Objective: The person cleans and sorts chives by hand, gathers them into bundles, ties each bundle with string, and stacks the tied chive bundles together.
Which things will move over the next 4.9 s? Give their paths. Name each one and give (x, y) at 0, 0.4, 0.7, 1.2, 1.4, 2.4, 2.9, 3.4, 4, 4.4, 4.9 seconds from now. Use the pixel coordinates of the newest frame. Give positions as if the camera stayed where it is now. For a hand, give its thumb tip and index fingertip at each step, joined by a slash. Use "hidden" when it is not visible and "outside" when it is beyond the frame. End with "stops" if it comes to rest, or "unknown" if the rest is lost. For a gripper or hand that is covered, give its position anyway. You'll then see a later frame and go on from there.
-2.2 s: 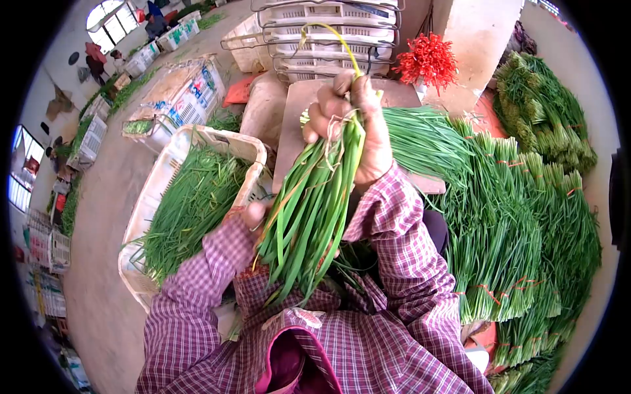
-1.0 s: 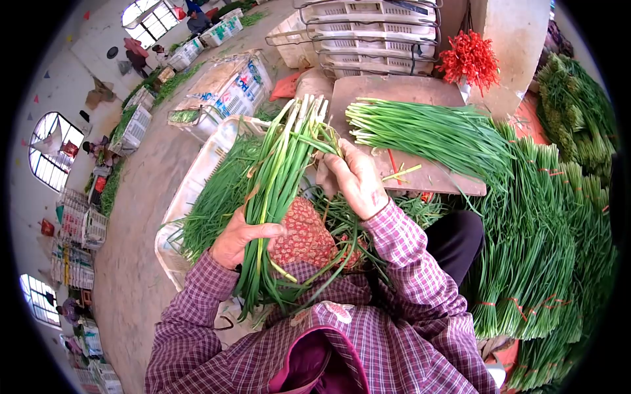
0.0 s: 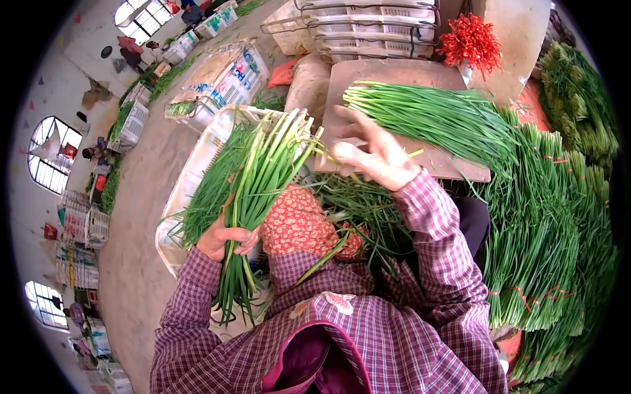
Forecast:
left hand: (246, 237)/(258, 224) (253, 231)/(258, 196) (249, 228)/(251, 197) (266, 222)/(261, 193) (264, 221)/(261, 193) (259, 211)/(266, 196) (263, 219)/(278, 206) (259, 221)/(278, 209) (248, 223)/(268, 217) (252, 227)/(271, 214) (259, 223)/(276, 213)
right hand: (327, 153)/(335, 122) (336, 150)/(341, 158) (398, 129)/(397, 130) (286, 161)/(306, 165) (339, 130)/(338, 147) (351, 153)/(342, 158) (301, 138)/(303, 123) (310, 142)/(313, 128) (356, 119)/(355, 108) (278, 168)/(292, 152) (301, 148)/(306, 138)

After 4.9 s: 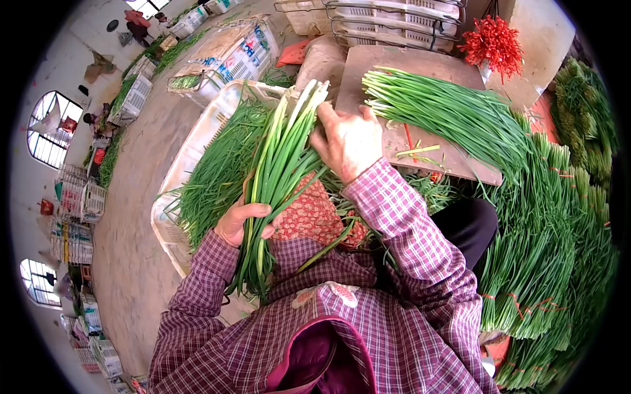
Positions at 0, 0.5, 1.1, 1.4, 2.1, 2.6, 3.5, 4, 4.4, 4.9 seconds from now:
bunch of green chives: (276, 169) (240, 167) (283, 181) (272, 185) (264, 188) (268, 190) (261, 187) (261, 192) (275, 193) (278, 192)
left hand: (266, 207)/(284, 197) (239, 198)/(240, 177) (265, 221)/(276, 181) (277, 224)/(289, 202) (271, 226)/(280, 203) (273, 226)/(280, 208) (268, 217)/(273, 200) (271, 221)/(271, 203) (289, 225)/(284, 198) (286, 228)/(282, 200)
right hand: (318, 129)/(325, 119) (432, 120)/(437, 109) (274, 190)/(286, 149) (296, 181)/(302, 154) (315, 168)/(324, 139) (335, 158)/(337, 153) (279, 220)/(282, 221) (398, 164)/(391, 163) (289, 172)/(307, 151) (304, 163)/(303, 168)

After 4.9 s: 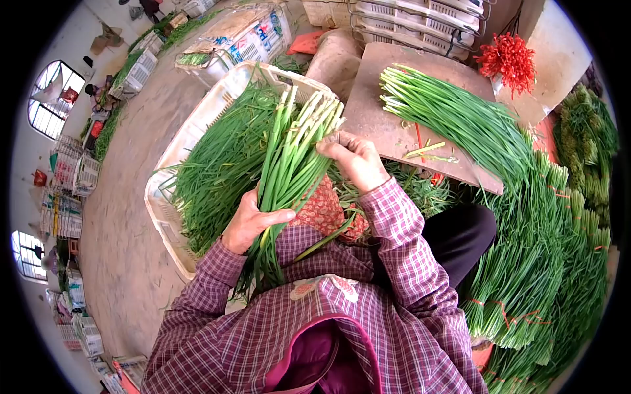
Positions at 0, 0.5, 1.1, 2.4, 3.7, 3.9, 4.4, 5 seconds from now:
bunch of green chives: (289, 175) (275, 178) (290, 182) (286, 164) (258, 154) (280, 159) (313, 189) (310, 194)
left hand: (293, 214)/(290, 185) (273, 211)/(275, 193) (288, 217)/(289, 196) (266, 184)/(269, 156) (238, 189)/(239, 160) (270, 204)/(275, 178) (304, 225)/(312, 204) (299, 231)/(306, 209)
right hand: (320, 148)/(318, 153) (489, 108)/(480, 109) (318, 151)/(327, 132) (349, 146)/(356, 149) (410, 147)/(416, 143) (374, 155)/(393, 105) (360, 119)/(347, 137) (322, 141)/(338, 127)

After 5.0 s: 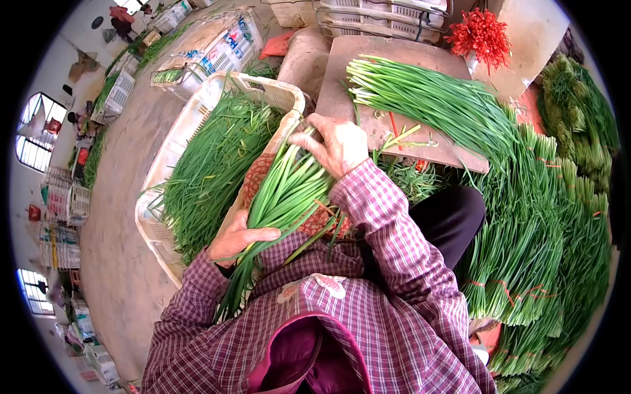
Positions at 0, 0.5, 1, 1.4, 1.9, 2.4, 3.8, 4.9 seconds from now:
bunch of green chives: (284, 197) (250, 179) (253, 178) (243, 178) (254, 185) (268, 185) (275, 197) (284, 199)
left hand: (278, 234)/(284, 212) (253, 210)/(259, 205) (257, 208)/(264, 201) (245, 207)/(257, 203) (255, 216)/(264, 210) (270, 215)/(276, 207) (273, 238)/(279, 234) (275, 241)/(284, 219)
right hand: (288, 143)/(305, 126) (348, 125)/(352, 123) (283, 168)/(292, 159) (310, 179)/(313, 170) (320, 143)/(326, 149) (308, 128)/(301, 128) (372, 93)/(363, 105) (317, 118)/(312, 119)

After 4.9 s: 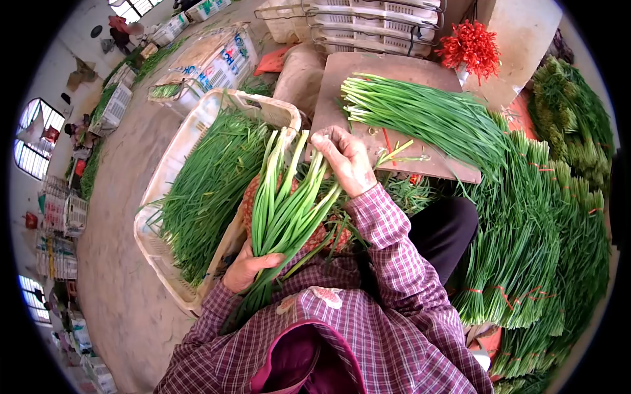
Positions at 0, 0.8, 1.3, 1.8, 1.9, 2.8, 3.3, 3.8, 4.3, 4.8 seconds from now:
bunch of green chives: (284, 217) (310, 172) (289, 171) (267, 181) (264, 179) (197, 119) (215, 134) (240, 156) (252, 184) (238, 173)
left hand: (276, 257)/(284, 235) (305, 234)/(290, 178) (234, 131)/(256, 118) (239, 111)/(263, 91) (231, 98)/(254, 79) (106, 57)/(112, 56) (146, 55)/(163, 40) (183, 72)/(199, 57) (234, 109)/(241, 93) (190, 105)/(196, 94)
right hand: (313, 140)/(308, 140) (304, 155)/(293, 154) (291, 179)/(265, 177) (270, 204)/(256, 199) (266, 201)/(257, 185) (360, 160)/(361, 152) (272, 146)/(265, 138) (261, 150)/(269, 143) (332, 119)/(346, 114) (422, 120)/(426, 117)

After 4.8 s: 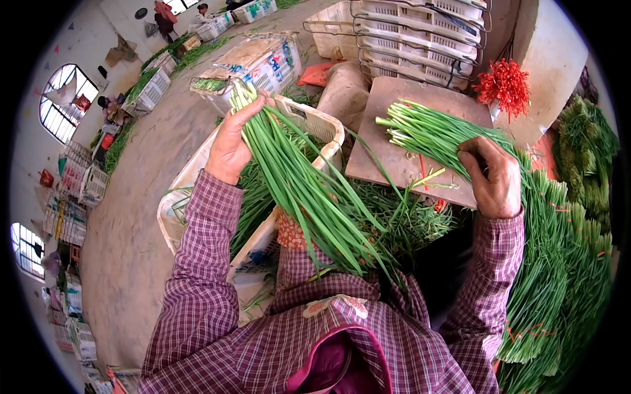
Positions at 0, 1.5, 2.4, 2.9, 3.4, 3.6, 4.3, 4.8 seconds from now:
bunch of green chives: (291, 172) (306, 221) (305, 223) (307, 224) (301, 202) (295, 197) (289, 199) (290, 199)
left hand: (256, 100)/(262, 91) (272, 172)/(297, 145) (284, 178)/(306, 151) (296, 190)/(309, 157) (260, 143)/(265, 135) (258, 141)/(266, 135) (253, 148)/(265, 142) (254, 153)/(267, 145)
right hand: (464, 149)/(466, 147) (314, 206)/(323, 181) (300, 174)/(304, 158) (374, 100)/(374, 102) (348, 186)/(351, 181) (313, 230)/(314, 226) (308, 211)/(309, 202) (302, 209)/(309, 202)

